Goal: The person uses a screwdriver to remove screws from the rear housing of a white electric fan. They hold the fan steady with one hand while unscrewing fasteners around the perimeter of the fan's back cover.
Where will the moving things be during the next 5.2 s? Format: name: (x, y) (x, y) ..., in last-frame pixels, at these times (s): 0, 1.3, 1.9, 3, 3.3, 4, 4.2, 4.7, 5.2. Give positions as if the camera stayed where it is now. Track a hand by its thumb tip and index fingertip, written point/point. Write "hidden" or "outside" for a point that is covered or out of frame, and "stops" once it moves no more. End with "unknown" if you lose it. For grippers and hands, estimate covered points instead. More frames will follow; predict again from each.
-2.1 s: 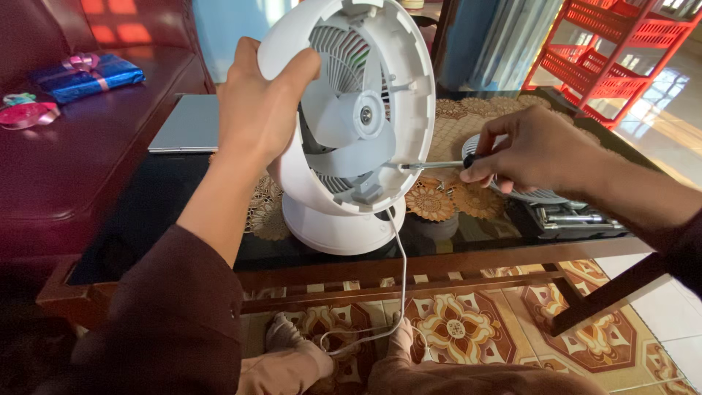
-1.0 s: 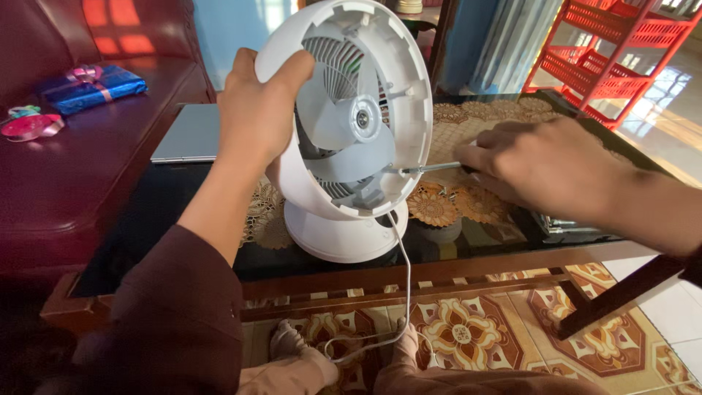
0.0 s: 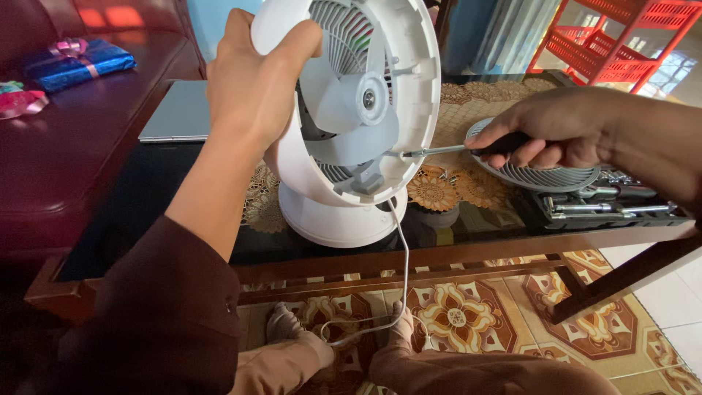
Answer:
black-handled screwdriver: (469, 147) (464, 154) (463, 151) (462, 154) (468, 161) (459, 158) (460, 159) (469, 166) (540, 153)
left hand: (314, 39)/(274, 39) (307, 34)/(277, 41) (313, 40)/(275, 44) (305, 35)/(275, 42) (298, 37)/(273, 43) (305, 47)/(276, 44) (308, 44)/(272, 39) (295, 42)/(263, 35) (279, 45)/(261, 26)
right hand: (472, 139)/(492, 153) (465, 171)/(477, 159) (458, 159)/(485, 155) (454, 146)/(466, 175) (456, 168)/(484, 176) (460, 155)/(475, 155) (465, 145)/(476, 169) (474, 160)/(490, 173) (525, 158)/(517, 168)

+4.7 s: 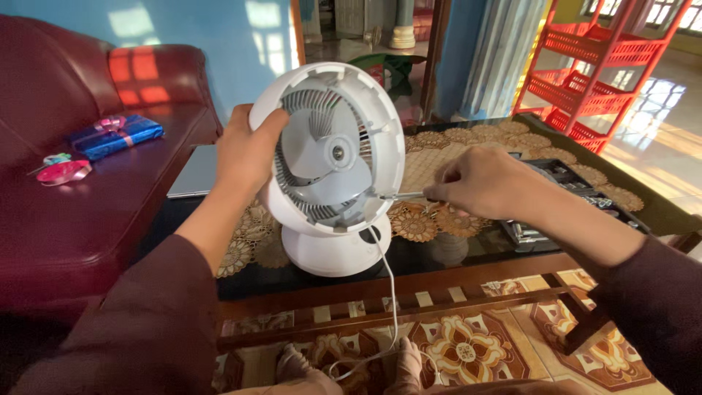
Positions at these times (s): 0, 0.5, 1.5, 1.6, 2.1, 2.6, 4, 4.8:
black-handled screwdriver: (430, 195) (490, 181) (403, 196) (403, 195) (439, 185) (444, 197) (435, 116) (429, 120)
left hand: (282, 113)/(260, 107) (270, 116)/(257, 104) (281, 91)/(250, 128) (282, 91)/(252, 129) (302, 79)/(278, 62) (352, 61)/(339, 70) (395, 117)/(394, 128) (380, 137)/(381, 139)
right hand: (431, 190)/(449, 200) (477, 185)/(475, 194) (404, 162)/(393, 182) (406, 160)/(393, 182) (418, 187)/(414, 194) (435, 210)/(444, 210) (409, 117)/(401, 120) (405, 125)/(407, 127)

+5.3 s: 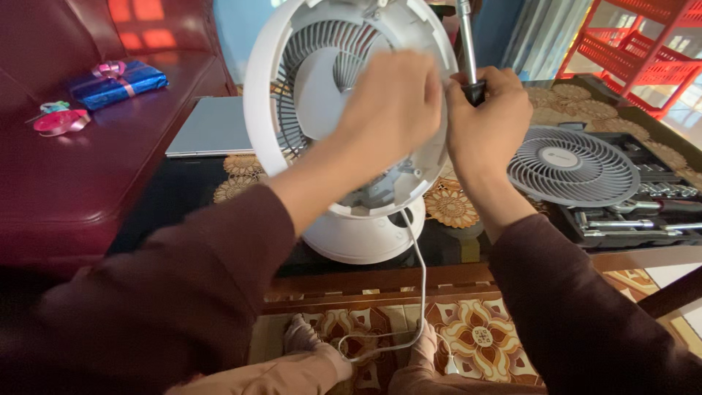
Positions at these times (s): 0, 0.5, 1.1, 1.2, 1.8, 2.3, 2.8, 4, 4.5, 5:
black-handled screwdriver: (472, 79) (458, 78) (458, 82) (459, 79) (456, 77) (457, 74) (455, 77) (532, 84) (515, 97) (505, 93)
left hand: (435, 75)/(429, 81) outside/(327, 2) (353, 20)/(354, 25) (349, 21)/(352, 26) (349, 13)/(356, 21) (345, 20)/(348, 28) (345, 14)/(346, 30) (327, 24)/(294, 8) (329, 128)/(247, 88) (325, 130)/(244, 94)
right hand: (453, 85)/(462, 82) (451, 86)/(460, 92) (447, 85)/(458, 91) (451, 87)/(460, 88) (450, 81)/(458, 83) (449, 83)/(456, 84) (443, 86)/(454, 89) (519, 100)/(557, 79) (520, 115)/(530, 90) (516, 108)/(529, 86)

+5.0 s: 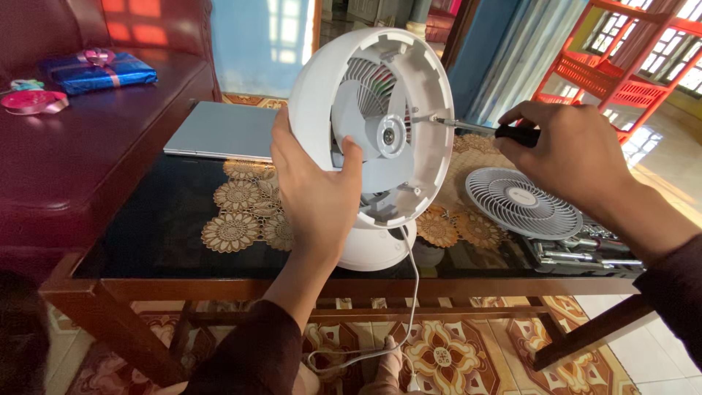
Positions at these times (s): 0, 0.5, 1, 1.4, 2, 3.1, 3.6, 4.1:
black-handled screwdriver: (495, 132) (495, 128) (496, 121) (500, 116) (495, 121) (496, 118) (493, 123) (502, 108)
left hand: (351, 141)/(287, 99) (347, 140)/(289, 98) (334, 148)/(287, 99) (334, 153)/(290, 101) (334, 153)/(291, 99) (457, 82)/(469, 63) (404, 92)/(410, 72) (418, 77)/(419, 67)
right hand: (503, 145)/(514, 129) (499, 140)/(511, 125) (503, 126)/(518, 120) (509, 133)/(526, 110) (509, 137)/(516, 109) (497, 121)/(528, 125) (490, 141)/(527, 128) (510, 121)/(523, 97)

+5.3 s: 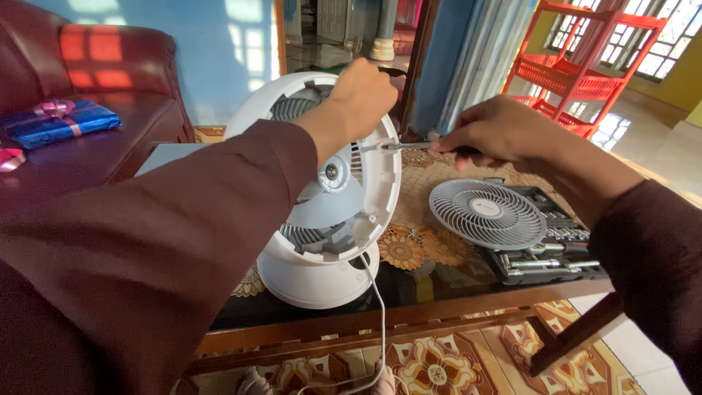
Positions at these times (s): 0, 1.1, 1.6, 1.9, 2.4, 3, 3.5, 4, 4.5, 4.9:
right hand: (434, 145)/(449, 156) (431, 157)/(450, 153) (428, 142)/(445, 173) (425, 158)/(466, 165) (445, 145)/(438, 122) (428, 146)/(448, 141) (430, 158)/(457, 138) (445, 145)/(441, 124) (428, 151)/(454, 148) (434, 165)/(461, 123)

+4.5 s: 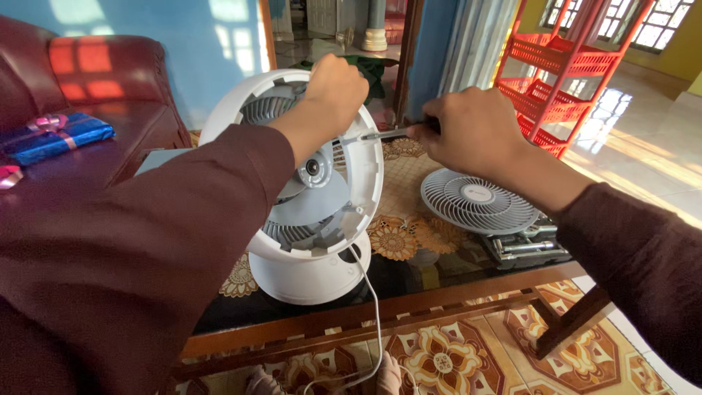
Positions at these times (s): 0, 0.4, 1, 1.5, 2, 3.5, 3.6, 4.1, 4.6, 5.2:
right hand: (410, 134)/(437, 130) (418, 149)/(442, 103) (420, 142)/(421, 117) (411, 124)/(446, 143) (408, 154)/(428, 121) (392, 114)/(424, 142) (394, 116)/(419, 148) (412, 144)/(434, 131) (424, 148)/(412, 118) (412, 143)/(427, 134)

